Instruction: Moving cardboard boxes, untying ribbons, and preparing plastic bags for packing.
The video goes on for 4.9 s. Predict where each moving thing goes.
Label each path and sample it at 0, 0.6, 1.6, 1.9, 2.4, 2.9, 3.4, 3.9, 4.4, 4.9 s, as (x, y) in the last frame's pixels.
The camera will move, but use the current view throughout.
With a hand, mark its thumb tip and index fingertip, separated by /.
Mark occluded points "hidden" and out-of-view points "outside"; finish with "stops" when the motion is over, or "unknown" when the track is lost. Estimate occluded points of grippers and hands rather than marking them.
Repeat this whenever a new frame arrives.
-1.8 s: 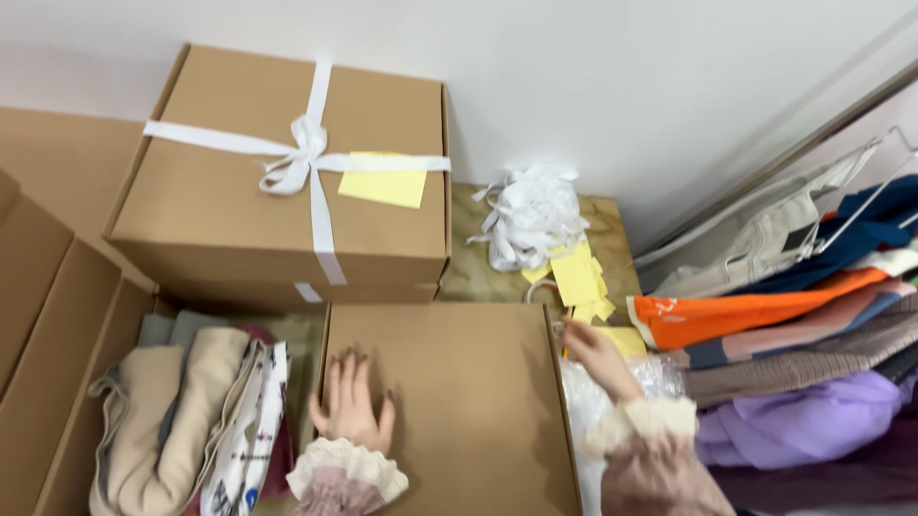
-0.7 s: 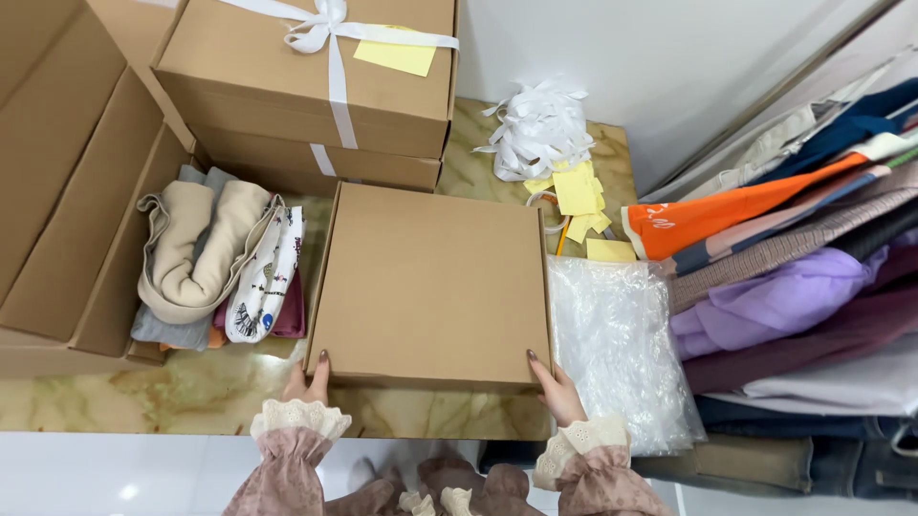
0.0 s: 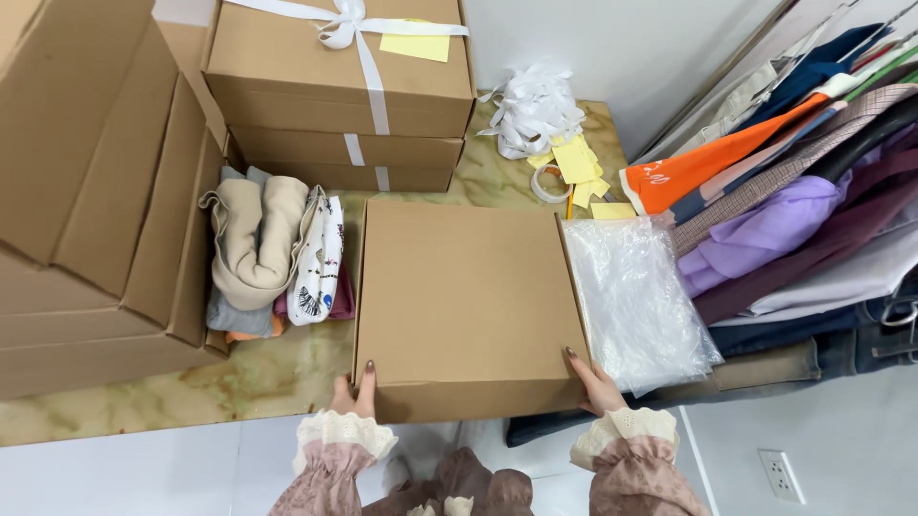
plain brown cardboard mailer box: (466, 304) (471, 305) (476, 205) (468, 206) stops
clear plastic bag with white garment: hidden hidden (472, 321) (472, 321) (458, 326) (457, 328) (466, 328) (496, 299) (673, 295) (652, 297)
left hand: (367, 364)/(352, 381) (373, 358)/(347, 414) (364, 157)/(356, 166) (372, 171)/(357, 170) (412, 309)/(376, 294) (417, 310)/(379, 321) (414, 341)/(389, 338) (438, 284)/(417, 286) (649, 262)/(634, 237) (622, 271)/(620, 235)
right hand: (573, 355)/(576, 356) (598, 349)/(605, 372) (575, 171)/(640, 129) (564, 198)/(608, 156) (512, 305)/(537, 279) (508, 302)/(539, 298) (500, 308)/(512, 308) (553, 291)/(556, 291) (710, 327)/(711, 336) (678, 363)/(709, 372)

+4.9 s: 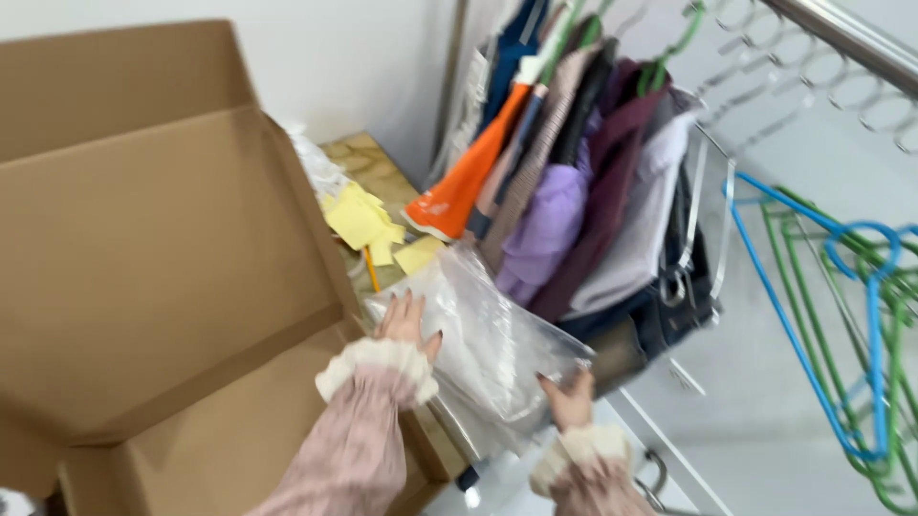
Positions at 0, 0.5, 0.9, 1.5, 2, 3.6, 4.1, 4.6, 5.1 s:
plain brown cardboard mailer box: (201, 373) (201, 373) (215, 384) (232, 489) outside outside (190, 461) (194, 440) (170, 472)
clear plastic bag with white garment: (480, 344) (469, 372) stops
left hand: (437, 336)/(419, 296) outside outside outside outside outside outside outside outside
right hand: (542, 378)/(573, 366) (356, 277)/(379, 229) (322, 215)/(334, 236) (366, 390)/(368, 329) (458, 478)/(451, 415) (460, 358)/(418, 316) (390, 353)/(374, 316) (380, 295)/(393, 303) (355, 323)/(334, 311)

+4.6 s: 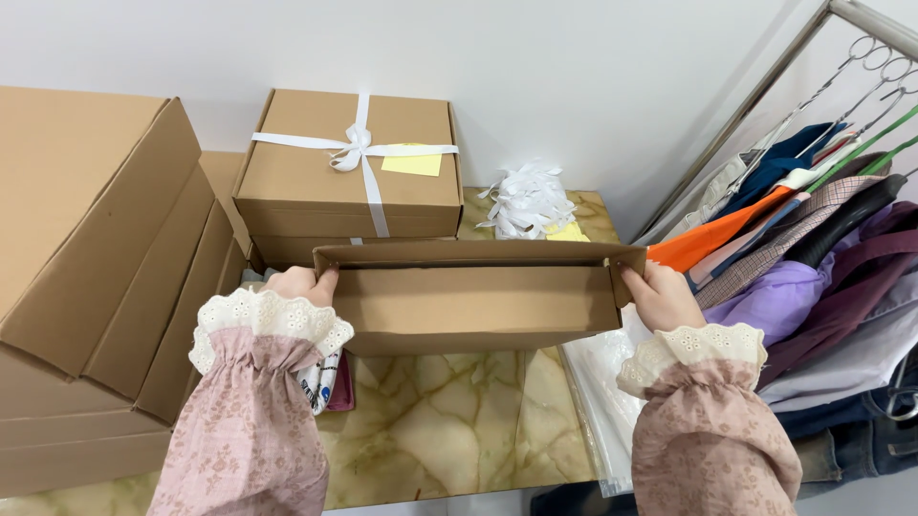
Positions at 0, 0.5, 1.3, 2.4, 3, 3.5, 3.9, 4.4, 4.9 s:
plain brown cardboard mailer box: (476, 298) (471, 302) (460, 347) (450, 354) (450, 361) (459, 419) (467, 483) outside outside
left hand: (339, 271)/(324, 304) (342, 262)/(320, 253) (346, 388)/(314, 362) (394, 409)/(370, 375) (369, 425)/(337, 403) (358, 494)/(337, 465) outside outside outside
right hand: (623, 269)/(623, 283) (616, 268)/(599, 259) (590, 387)/(629, 337) (508, 385)/(530, 350) (536, 396)/(555, 389) (562, 483)/(567, 466) outside outside outside

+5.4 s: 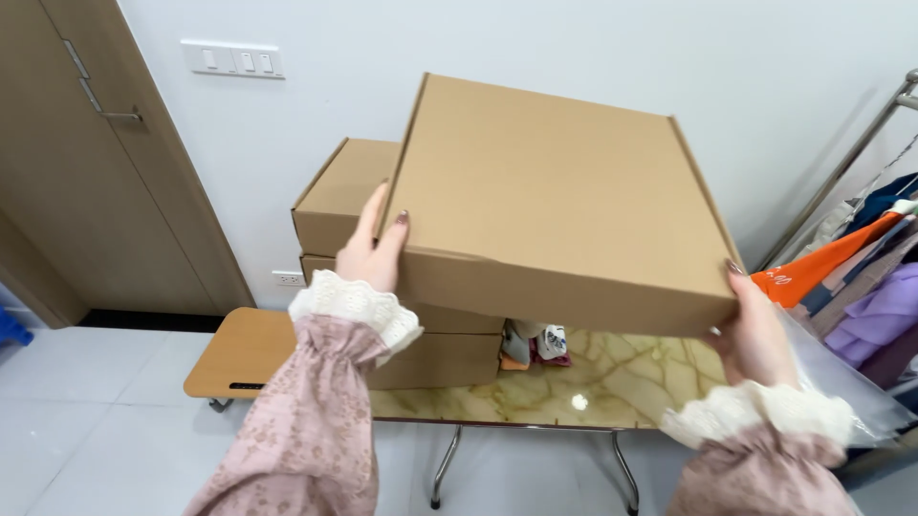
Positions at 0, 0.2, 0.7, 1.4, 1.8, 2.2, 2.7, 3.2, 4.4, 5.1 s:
plain brown cardboard mailer box: (552, 204) (476, 179) (407, 138) (397, 138) (401, 139) (414, 169) (414, 169) hidden hidden hidden
clear plastic bag with white garment: (839, 380) (839, 380) (839, 380) (839, 380) (839, 380) (839, 380) (839, 380) (839, 380) (793, 372) (802, 371)
empty clear plastic zip bag: hidden hidden hidden hidden hidden hidden hidden (698, 393) (698, 393) (721, 390)
left hand: (403, 216)/(383, 185) (341, 188)/(327, 161) (305, 144)/(297, 131) (310, 145)/(302, 127) (349, 151)/(337, 128) (452, 208)/(432, 170) (650, 327)/(643, 285) (715, 381)/(697, 360) (781, 381)/(760, 382) (756, 356)/(757, 372)
right hand: (730, 266)/(714, 260) (636, 214)/(637, 205) (516, 144)/(523, 133) (517, 159)/(536, 142) (491, 169)/(512, 145) (544, 242)/(560, 202) (717, 353)/(726, 322) (832, 391)/(847, 373) (841, 371)/(849, 373) (788, 365)/(790, 366)

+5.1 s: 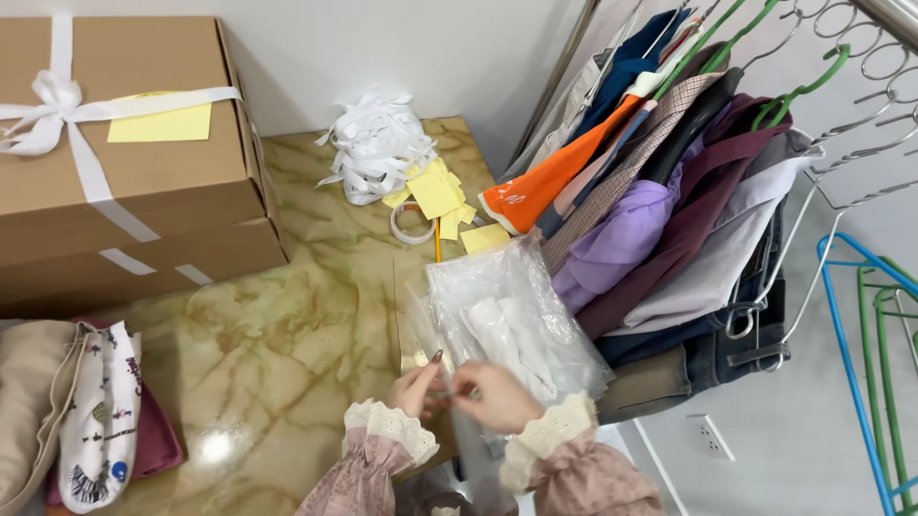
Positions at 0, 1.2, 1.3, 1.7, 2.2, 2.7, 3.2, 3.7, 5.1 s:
empty clear plastic zip bag: (438, 358) (411, 393) (413, 388) (414, 384) (407, 366) (399, 360) (400, 351) (394, 350) (405, 364)
left hand: (434, 365)/(444, 375) (341, 426)/(341, 445) (345, 425)/(345, 438) (347, 414)/(342, 423) (321, 429)/(334, 418) (345, 446)/(338, 465) (346, 472)/(338, 485) (311, 487)/(298, 500) (335, 470)/(330, 486)
right hand: (455, 399)/(456, 401) (467, 363)/(487, 319) (472, 360)/(487, 317) (467, 352)/(486, 310) (460, 351)/(483, 309) (388, 403)/(383, 379) (346, 461)/(326, 457) (350, 455)/(338, 451) (335, 406)/(342, 401)

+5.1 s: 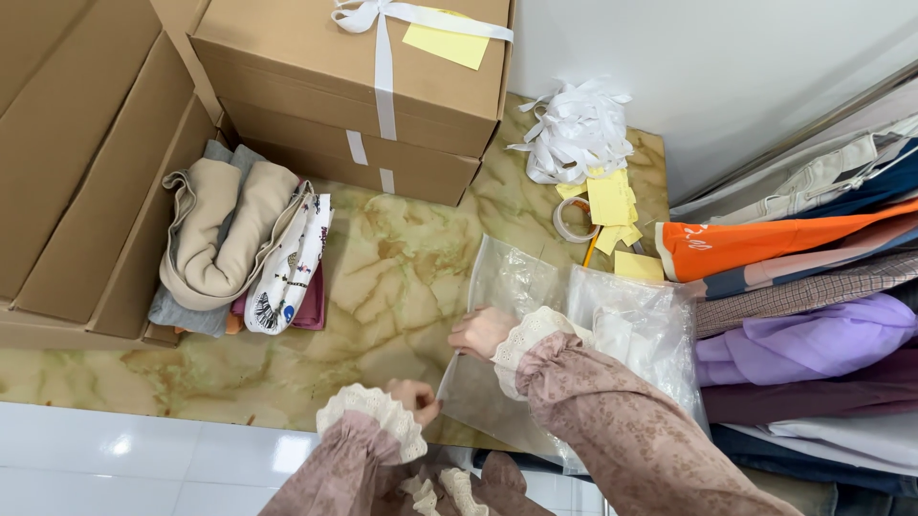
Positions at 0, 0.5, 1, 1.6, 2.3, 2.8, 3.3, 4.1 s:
empty clear plastic zip bag: (509, 344) (518, 328) (506, 359) (495, 363) (504, 358) (510, 357) (521, 352) (527, 353)
left hand: (439, 405)/(429, 417) (440, 392)/(437, 396) (452, 398)/(423, 409) (437, 401)/(412, 403) (442, 407)/(423, 413) (447, 411)/(430, 421) (459, 370)/(451, 348) (470, 372)/(480, 370)
right hand: (456, 351)/(464, 350) (457, 365)/(466, 362) (494, 286)/(494, 289) (498, 262)/(498, 267) (473, 313)/(483, 318) (468, 348)/(472, 358) (478, 359)/(485, 375) (508, 362)/(511, 382)

